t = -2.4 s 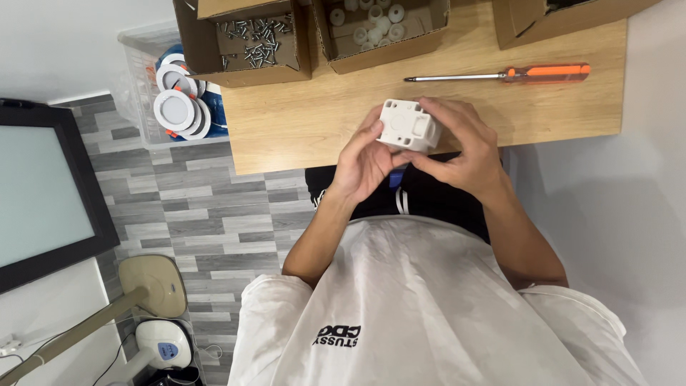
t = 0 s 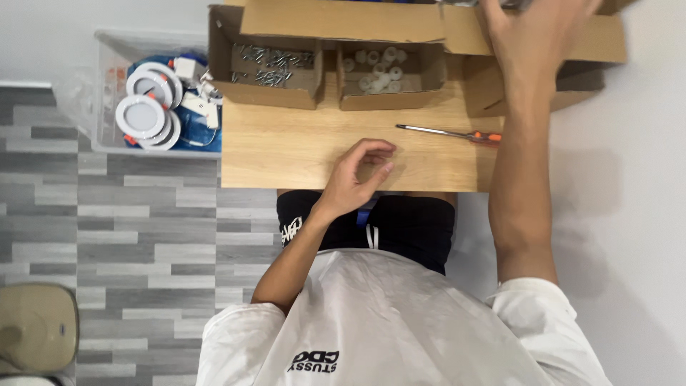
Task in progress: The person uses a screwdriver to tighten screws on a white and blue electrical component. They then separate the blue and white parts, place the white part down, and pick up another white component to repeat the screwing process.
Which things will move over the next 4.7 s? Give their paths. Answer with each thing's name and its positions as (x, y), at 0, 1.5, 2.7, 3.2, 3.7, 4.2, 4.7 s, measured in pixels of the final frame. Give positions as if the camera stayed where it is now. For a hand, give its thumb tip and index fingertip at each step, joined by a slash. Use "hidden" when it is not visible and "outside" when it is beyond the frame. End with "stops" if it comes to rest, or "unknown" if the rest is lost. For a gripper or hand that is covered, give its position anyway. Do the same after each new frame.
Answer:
white and blue electrical component: hidden hidden hidden (171, 123) (312, 146) (387, 159) (387, 156)
left hand: (391, 165)/(392, 149) (262, 90)/(236, 88) (235, 117)/(234, 111) (199, 128)/(149, 120) (329, 164)/(311, 130) (402, 174)/(405, 141) (405, 159)/(407, 146)

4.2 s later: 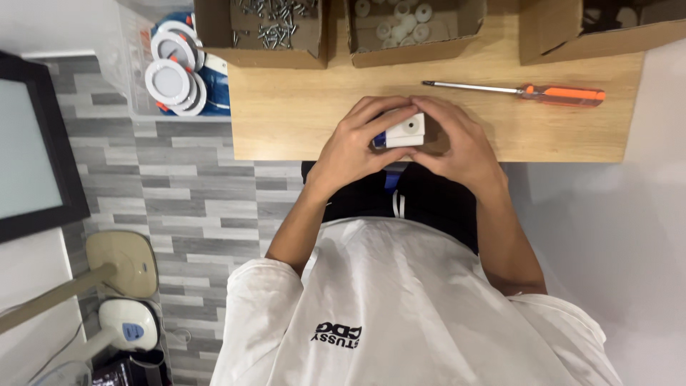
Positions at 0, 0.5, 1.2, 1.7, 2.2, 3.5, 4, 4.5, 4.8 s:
left hand: (416, 149)/(418, 110) (419, 132)/(421, 116) (423, 133)/(410, 119) (423, 136)/(423, 120) (412, 137)/(419, 130) (410, 132)/(417, 132) (426, 131)/(413, 111) (414, 50)/(381, 47) (437, 131)/(438, 118)
right hand: (406, 149)/(415, 100) (402, 145)/(418, 102) (410, 139)/(418, 105) (410, 141)/(422, 107) (414, 135)/(420, 104) (404, 142)/(417, 108) (396, 144)/(417, 110) (398, 146)/(415, 106) (406, 153)/(427, 107)

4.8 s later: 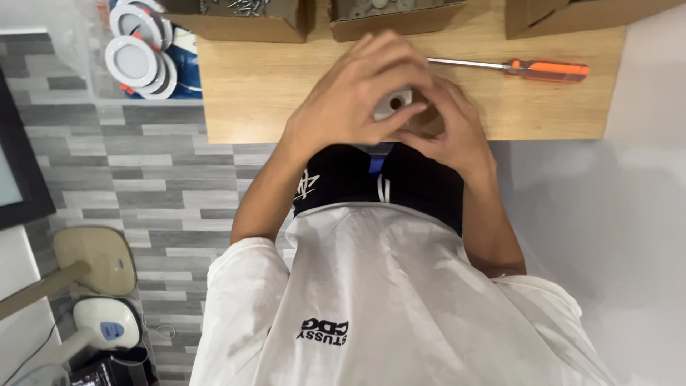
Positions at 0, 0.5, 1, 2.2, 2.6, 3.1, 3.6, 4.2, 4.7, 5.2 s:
white and blue electrical component: (392, 105) (378, 98) (340, 108) (379, 89) stops
orange-handled screwdriver: (506, 66) (506, 66) (497, 68) (498, 131) (494, 132) (491, 134) (487, 137) (484, 135) (486, 137) (485, 141)
left hand: (426, 104)/(426, 90) (382, 112)/(394, 105) (341, 133)/(334, 95) (393, 110)/(382, 74) stops
right hand: (391, 131)/(413, 82) (525, 85)/(562, 50) (529, 82)/(547, 70) (560, 143)/(566, 135) (561, 133)/(552, 135) (555, 126)/(543, 142) (543, 145)/(539, 139) (524, 135)/(516, 137) (514, 159)/(527, 146) (521, 155)/(522, 147)

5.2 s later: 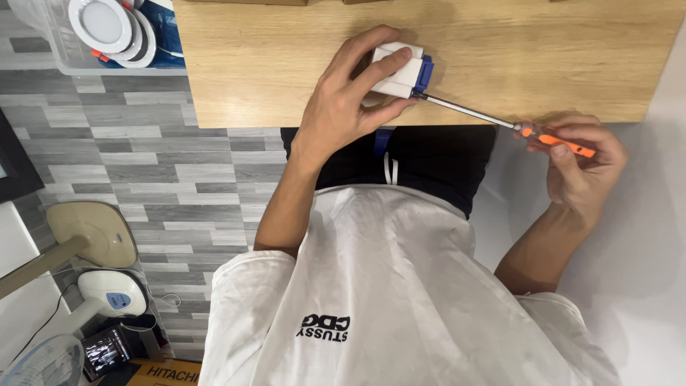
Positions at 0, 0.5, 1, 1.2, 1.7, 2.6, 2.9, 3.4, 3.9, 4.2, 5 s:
right hand: (557, 146)/(557, 135) (562, 131)/(549, 127) (581, 132)/(551, 118) (561, 132)/(553, 124) (569, 124)/(543, 128) (558, 134)/(552, 128) (549, 152)/(576, 135) (557, 146)/(565, 134) (565, 133)/(555, 128) (553, 150)/(574, 139) (573, 130)/(542, 124)

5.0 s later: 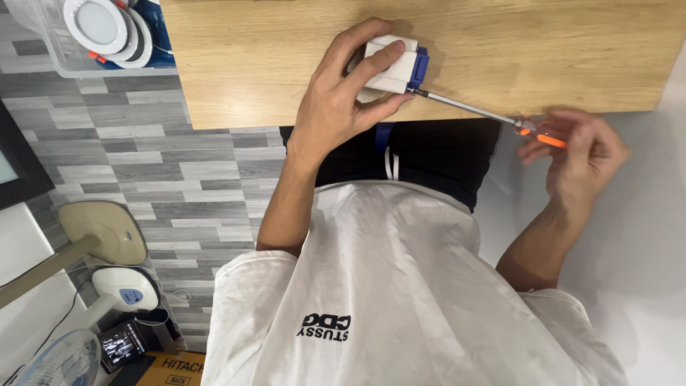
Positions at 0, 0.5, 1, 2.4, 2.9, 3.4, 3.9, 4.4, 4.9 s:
white and blue electrical component: (396, 65) (395, 66) (397, 62) (402, 74) (399, 82) stops
orange-handled screwdriver: (518, 123) (529, 126) (541, 133) (564, 118) (544, 121) (531, 120) (519, 126) stops
left hand: (414, 88)/(401, 48) (417, 97)/(404, 50) (426, 101)/(421, 100) (433, 104)/(418, 46) (417, 101)/(411, 83) (426, 113)/(421, 77) stops
right hand: (580, 121)/(548, 115) (562, 150)/(577, 153) (574, 156)/(593, 159) (636, 136)/(635, 124) (615, 136)/(618, 122) (600, 133)/(602, 120) (575, 129)/(559, 123) (600, 137)/(568, 111) (558, 143)/(572, 132)

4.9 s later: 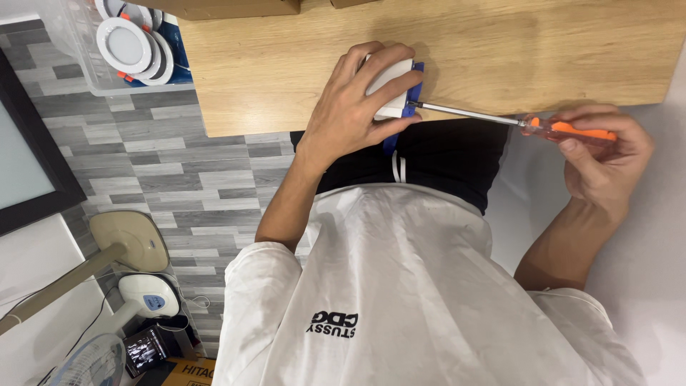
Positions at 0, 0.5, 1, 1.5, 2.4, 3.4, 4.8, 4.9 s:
left hand: (426, 113)/(419, 76) (426, 112)/(417, 77) (426, 113)/(418, 76) (426, 112)/(418, 77) (425, 112)/(417, 77) (424, 112)/(416, 76) (406, 105)/(418, 78) (406, 105)/(418, 78)
right hand: (562, 139)/(576, 127) (560, 132)/(564, 118) (574, 119)/(556, 120) (561, 141)/(579, 121) (570, 122)/(554, 123) (565, 146)/(576, 135) (565, 131)/(575, 120) (563, 136)/(575, 124)

